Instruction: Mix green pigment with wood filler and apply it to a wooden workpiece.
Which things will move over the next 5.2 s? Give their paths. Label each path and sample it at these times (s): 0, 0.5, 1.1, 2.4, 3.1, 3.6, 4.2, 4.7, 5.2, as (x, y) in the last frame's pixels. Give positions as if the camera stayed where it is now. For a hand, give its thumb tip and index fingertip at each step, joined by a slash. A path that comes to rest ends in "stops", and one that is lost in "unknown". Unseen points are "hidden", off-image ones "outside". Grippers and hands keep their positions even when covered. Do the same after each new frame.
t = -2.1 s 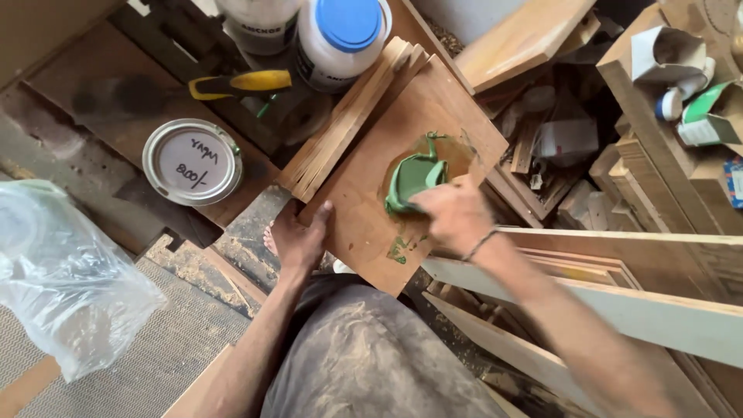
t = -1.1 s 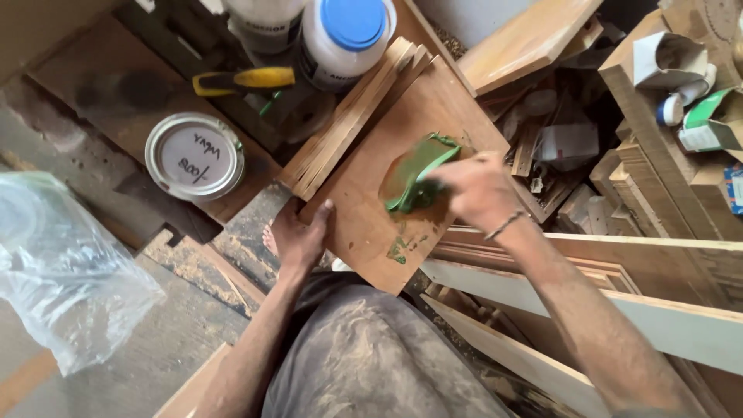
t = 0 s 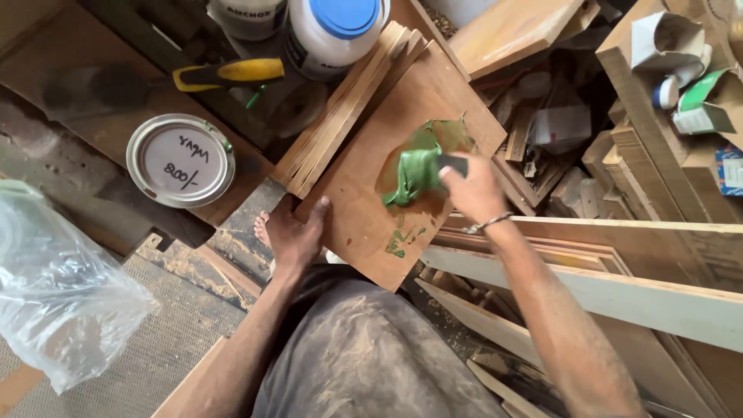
small flat metal putty scraper: (446, 167) (414, 195) (434, 178) (450, 181) (418, 160) (437, 202) (462, 176) (438, 166) (401, 193)
right hand: (444, 173)/(439, 165) (440, 192)/(409, 190) (450, 181)/(424, 185) (457, 185)/(443, 182) (428, 154)/(407, 150) (461, 196)/(431, 184) (467, 181)/(460, 180) (449, 177)/(437, 156) (413, 186)/(386, 185)

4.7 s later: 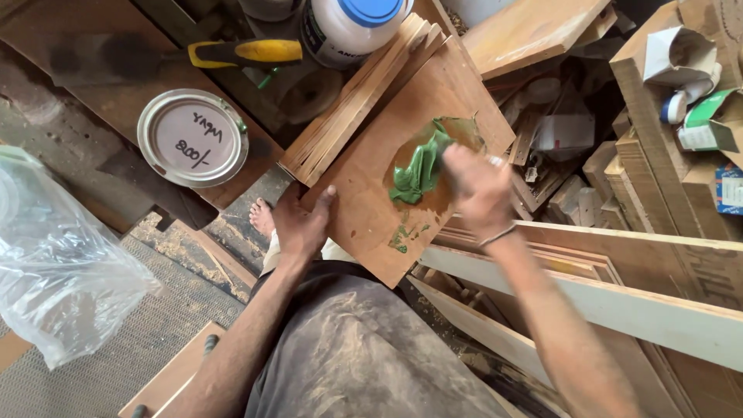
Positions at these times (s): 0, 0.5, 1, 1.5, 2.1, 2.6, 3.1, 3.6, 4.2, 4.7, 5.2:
small flat metal putty scraper: (447, 163) (408, 187) (435, 213) (479, 211) (430, 223) (471, 218) (469, 157) (453, 185) (437, 171) (461, 156) (452, 167)
left hand: (332, 188)/(318, 185) (335, 190)/(318, 183) (339, 190)/(323, 186) (342, 191)/(327, 184) (340, 185)/(316, 170) (336, 188)/(311, 173) (333, 189)/(318, 182) (328, 182)/(312, 177) (328, 185)/(311, 181) (328, 186)/(309, 172) (328, 186)/(308, 171)
right hand: (456, 174)/(447, 152) (421, 180)/(393, 177) (448, 214)/(430, 218) (497, 225)/(467, 206) (447, 240)/(437, 236) (490, 216)/(463, 204) (494, 161)/(463, 151) (449, 180)/(448, 176) (459, 174)/(432, 162) (459, 168)/(437, 161) (465, 171)/(441, 162)

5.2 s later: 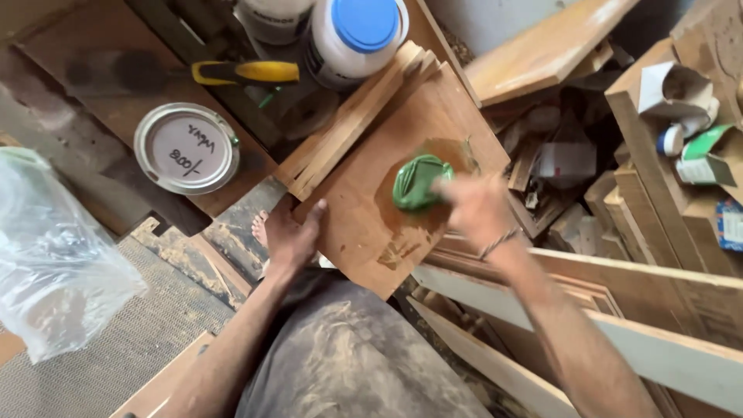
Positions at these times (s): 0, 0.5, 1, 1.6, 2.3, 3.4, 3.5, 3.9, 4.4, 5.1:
small flat metal putty scraper: (441, 188) (442, 163) (421, 203) (448, 206) (454, 159) (471, 160) (458, 147) (439, 189) (457, 164) (436, 185)
right hand: (454, 192)/(431, 183) (443, 161)/(428, 153) (438, 214)/(419, 203) (456, 204)/(442, 193) (478, 164)/(450, 146) (480, 164)/(468, 152) (463, 148)/(456, 137) (450, 188)/(427, 181) (474, 171)/(454, 159) (448, 191)/(444, 175)

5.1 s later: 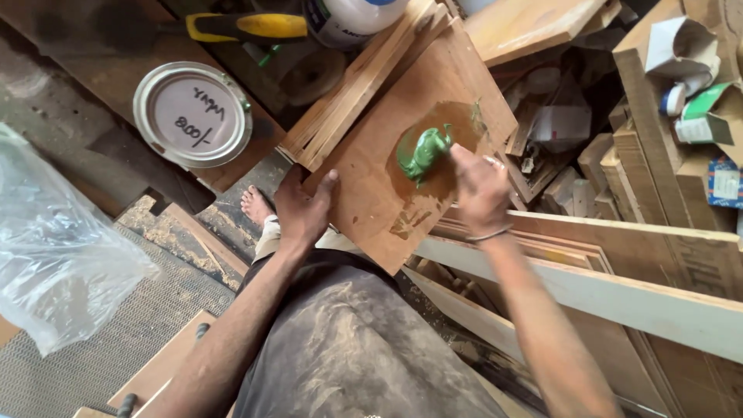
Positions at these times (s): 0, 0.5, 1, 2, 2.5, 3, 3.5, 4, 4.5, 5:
small flat metal putty scraper: (445, 160) (457, 129) (444, 174) (471, 114) (446, 167) (419, 188) (423, 169) (430, 171) (411, 158) (443, 145)
right hand: (458, 166)/(454, 149) (471, 138)/(452, 124) (440, 169)/(432, 165) (479, 122)/(464, 108) (436, 165)/(435, 158) (442, 182)/(411, 169) (447, 171)/(417, 158) (451, 179)/(425, 165) (427, 150)/(404, 149) (459, 152)/(437, 145)

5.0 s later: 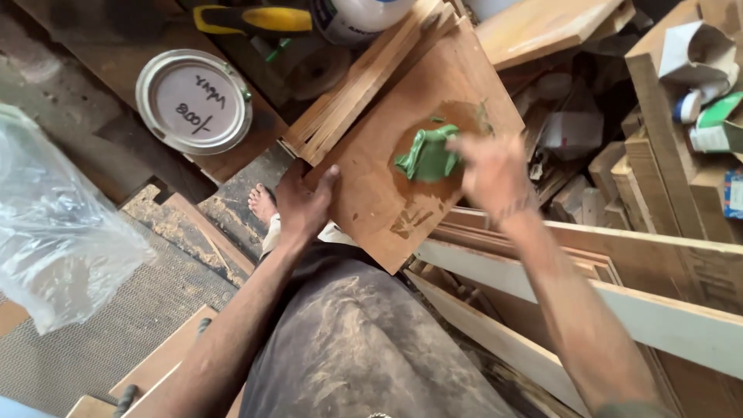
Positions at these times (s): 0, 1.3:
small flat metal putty scraper: (455, 149) (466, 171)
right hand: (471, 156)/(449, 149) (476, 177)/(465, 169)

